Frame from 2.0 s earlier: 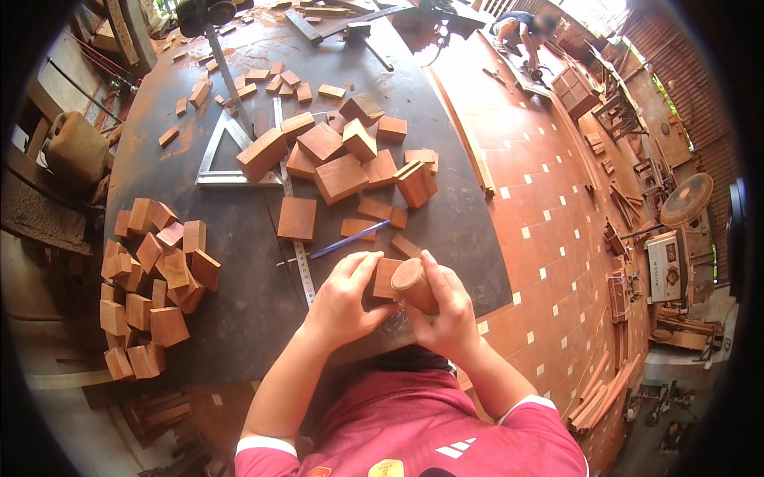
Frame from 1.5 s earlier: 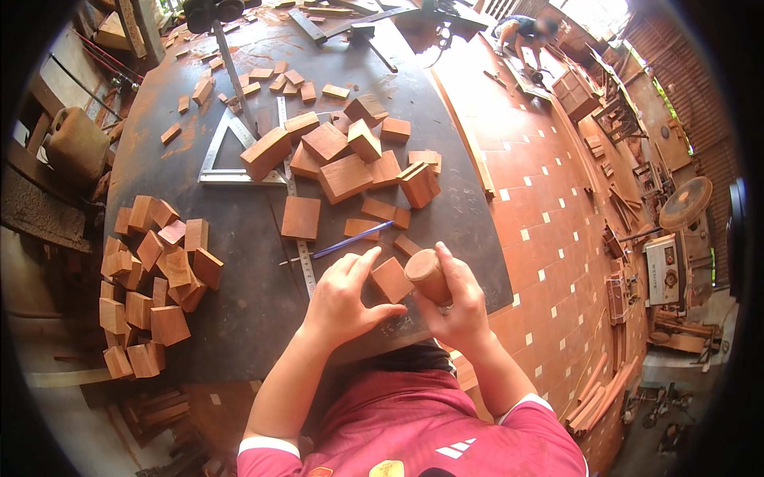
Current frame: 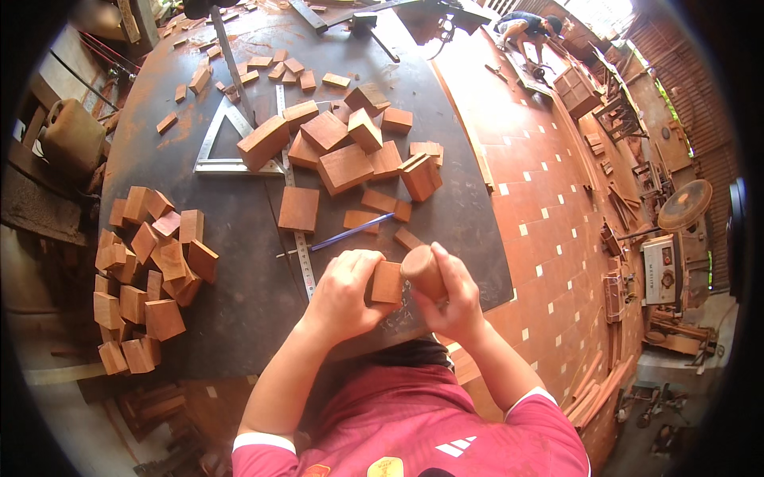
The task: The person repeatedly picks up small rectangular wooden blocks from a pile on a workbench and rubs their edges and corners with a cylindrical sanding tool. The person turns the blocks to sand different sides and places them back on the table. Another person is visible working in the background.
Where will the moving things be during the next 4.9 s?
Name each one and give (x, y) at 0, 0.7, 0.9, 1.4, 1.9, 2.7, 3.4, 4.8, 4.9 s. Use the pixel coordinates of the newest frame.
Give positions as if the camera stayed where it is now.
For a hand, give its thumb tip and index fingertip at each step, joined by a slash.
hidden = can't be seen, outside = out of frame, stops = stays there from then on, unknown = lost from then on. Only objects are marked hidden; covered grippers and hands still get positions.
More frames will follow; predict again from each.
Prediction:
small rectangular wooden block: (384, 283) (385, 285) (384, 285) (388, 283) (389, 283) (392, 281) (356, 254) (268, 243) (318, 254)
cylindrical sanding tool: (424, 272) (417, 277) (416, 285) (413, 305) (421, 271) (417, 305) (473, 278) (488, 286) (479, 287)
left hand: (393, 302)/(383, 257) (387, 302)/(383, 258) (384, 301)/(383, 258) (389, 303)/(384, 257) (392, 305)/(388, 258) (395, 304)/(387, 257) (375, 275)/(341, 227) (291, 265)/(247, 232) (336, 276)/(294, 245)
right hand: (414, 294)/(432, 247) (413, 298)/(423, 251) (413, 303)/(420, 257) (406, 323)/(415, 276) (412, 290)/(427, 243) (410, 317)/(421, 273) (451, 290)/(484, 247) (466, 299)/(503, 263) (460, 300)/(495, 262)

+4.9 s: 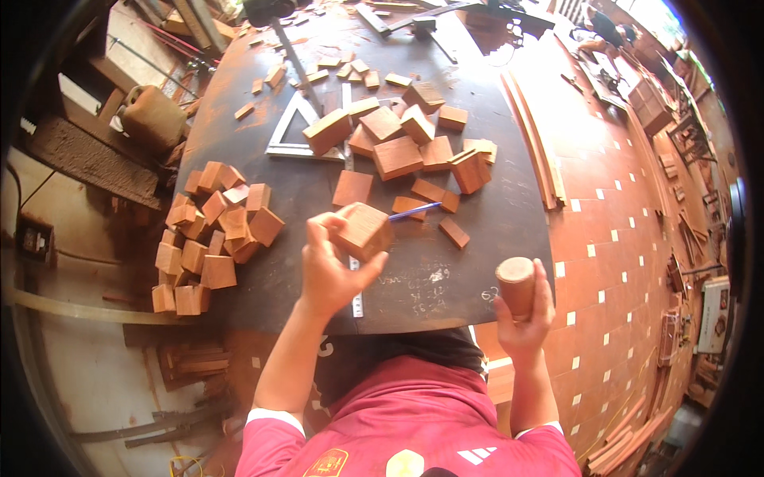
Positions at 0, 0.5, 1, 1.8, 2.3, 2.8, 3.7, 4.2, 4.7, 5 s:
small rectangular wooden block: (363, 231) (422, 271) (422, 275) (426, 278) (424, 277) (425, 278) (426, 269) (424, 270) (424, 271) (424, 278)
cylindrical sanding tool: (516, 286) (462, 275) (453, 266) (451, 293) (452, 282) (457, 271) (445, 291) (470, 275) (462, 274) (456, 279)
left hand: (379, 255)/(341, 219) (429, 296)/(417, 244) (425, 295)/(424, 250) (426, 300)/(429, 255) (427, 300)/(429, 255) (427, 299)/(428, 253) (418, 290)/(426, 247) (426, 283)/(413, 234) (412, 283)/(412, 237) (423, 305)/(430, 249)
right hand: (496, 297)/(535, 262) (450, 293)/(475, 240) (446, 294)/(460, 243) (440, 308)/(460, 260) (442, 301)/(466, 252) (440, 290)/(469, 241) (431, 310)/(457, 260) (455, 291)/(485, 248) (449, 291)/(474, 245) (446, 297)/(466, 250)

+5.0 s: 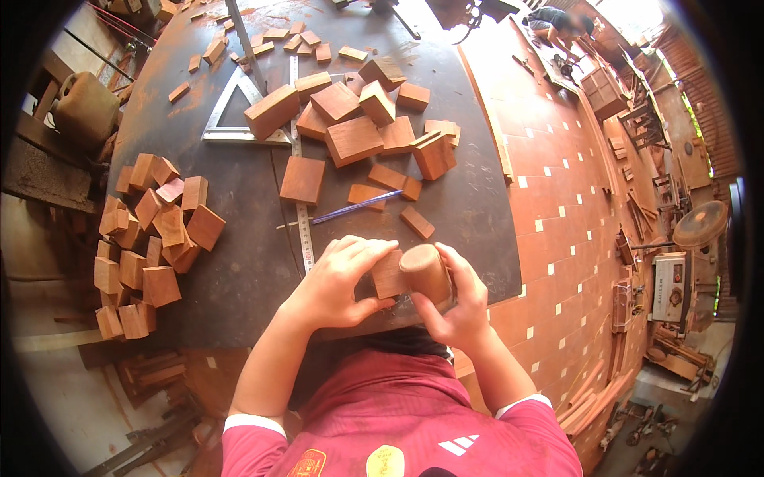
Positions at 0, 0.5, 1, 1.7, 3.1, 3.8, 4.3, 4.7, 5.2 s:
small rectangular wooden block: (388, 274) (386, 270) (388, 271) (381, 259) (385, 263) stops
cylindrical sanding tool: (425, 274) (429, 282) (431, 280) (419, 280) (421, 274) (436, 269) (426, 255) (427, 255) (440, 269)
left hand: (388, 302)/(394, 242) (400, 300)/(384, 244) (391, 291)/(384, 247) (382, 276)/(371, 245) (387, 278)/(376, 249) (394, 289)/(389, 235) (387, 290)/(396, 237) (381, 290)/(401, 239) (391, 291)/(398, 236)
right hand: (414, 293)/(435, 244) (417, 304)/(440, 257) (421, 305)/(433, 263) (395, 302)/(431, 254) (395, 301)/(421, 256) (423, 285)/(446, 240) (421, 285)/(440, 239) (422, 284)/(443, 237) (431, 292)/(454, 251)

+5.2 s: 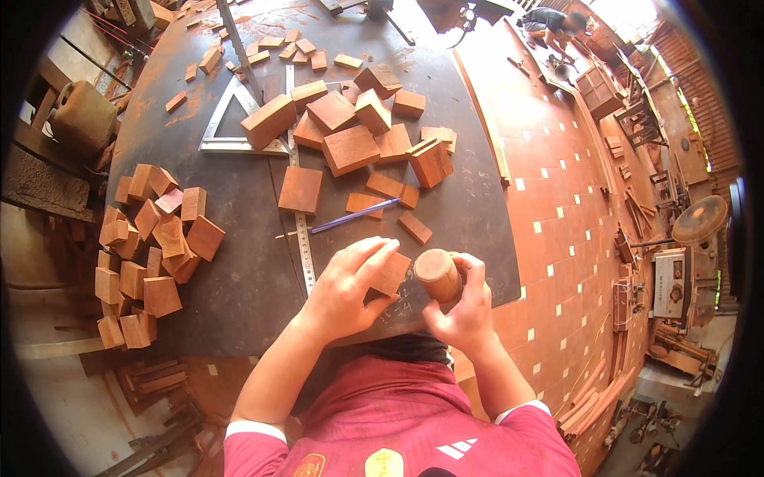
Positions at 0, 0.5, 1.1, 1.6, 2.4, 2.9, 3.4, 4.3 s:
cylindrical sanding tool: (438, 275) (426, 278) (425, 270) (428, 270) (414, 272) (415, 279) (418, 289) (416, 281)
left hand: (390, 298)/(395, 244) (395, 297)/(387, 236) (394, 306)/(388, 246) (393, 300)/(381, 252) (389, 294)/(384, 258) stops
right hand: (430, 299)/(452, 257) (417, 305)/(441, 257) (410, 295)/(443, 237) (411, 297)/(447, 241) (404, 292)/(429, 232) (406, 300)/(430, 243) (407, 306)/(427, 250) (406, 299)/(431, 241)

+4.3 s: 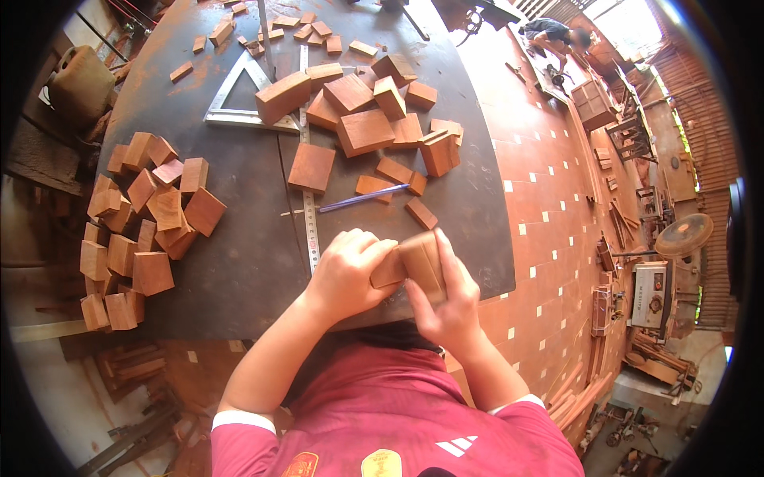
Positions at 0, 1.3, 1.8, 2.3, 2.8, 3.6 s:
cylindrical sanding tool: (423, 266) (432, 285) (421, 253) (433, 262) (419, 274) (432, 256)
left hand: (394, 281)/(393, 245) (398, 283)/(394, 247) (396, 279)/(393, 243) (387, 292)/(393, 228) (381, 285)/(387, 236) (392, 289)/(374, 249)
right hand: (410, 284)/(440, 227) (415, 297)/(445, 241) (410, 276)/(442, 220) (421, 285)/(453, 232) (410, 298)/(427, 251) (418, 280)/(446, 228)

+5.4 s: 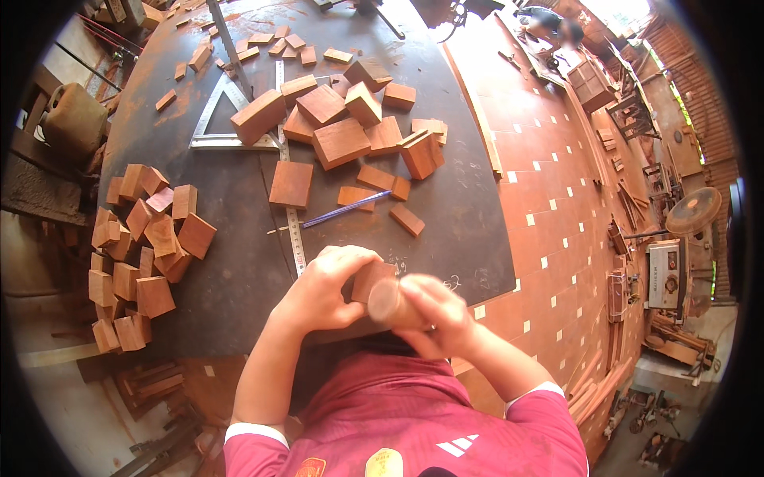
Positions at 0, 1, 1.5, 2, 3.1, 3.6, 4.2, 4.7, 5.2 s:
small rectangular wooden block: (370, 281) (369, 277) (366, 280) (377, 279) (235, 231) (228, 245) (224, 257) (244, 283) (261, 261)
cylindrical sanding tool: (398, 305) (394, 298) (394, 289) (454, 248) (452, 258) (440, 261) (435, 270) (445, 258) (438, 257)
left hand: (372, 303)/(378, 258) (375, 300)/(376, 252) (376, 298)/(378, 254) (385, 304)/(378, 252) (255, 242)/(215, 221) (247, 256)/(191, 232) (247, 258)/(197, 238) (262, 298)/(216, 264) (291, 272)/(240, 239)
right hand: (400, 322)/(402, 276) (401, 313)/(399, 267) (398, 312)/(399, 264) (438, 267)/(471, 224) (434, 273)/(470, 240) (425, 276)/(460, 246) (420, 286)/(453, 253) (431, 272)/(463, 240) (426, 272)/(448, 236)

